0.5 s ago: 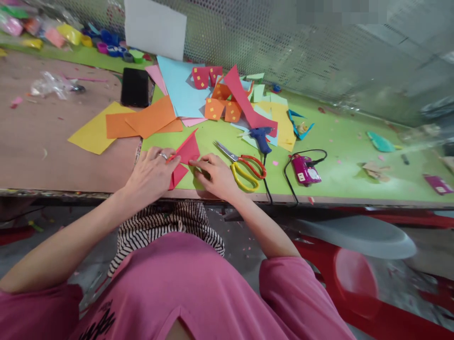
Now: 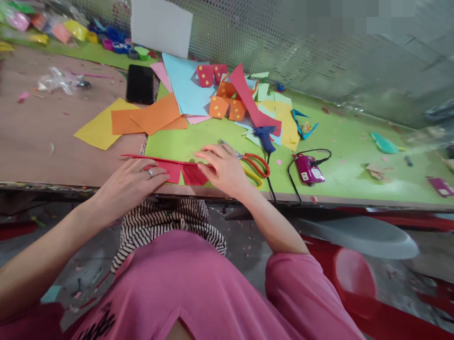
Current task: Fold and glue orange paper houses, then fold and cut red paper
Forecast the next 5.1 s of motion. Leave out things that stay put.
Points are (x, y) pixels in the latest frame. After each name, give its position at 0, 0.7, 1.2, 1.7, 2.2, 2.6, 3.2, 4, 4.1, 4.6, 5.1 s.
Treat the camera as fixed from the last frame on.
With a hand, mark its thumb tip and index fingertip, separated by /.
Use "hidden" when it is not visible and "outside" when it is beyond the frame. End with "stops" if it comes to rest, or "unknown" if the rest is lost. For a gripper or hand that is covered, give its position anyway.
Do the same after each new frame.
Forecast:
left hand: (158, 179)/(167, 179) (164, 178)/(166, 176) (166, 172)/(167, 172) (164, 170)/(164, 172) (155, 183)/(162, 168) (159, 177)/(164, 167) (167, 165)/(162, 173) (164, 167)/(159, 174) (164, 167)/(159, 174) (164, 167)/(158, 172) (162, 168)/(167, 168)
right hand: (197, 166)/(192, 161) (176, 175)/(172, 171) (174, 170)/(177, 171) (176, 170)/(175, 171) (173, 168)/(174, 172) (175, 168)/(174, 172) stops

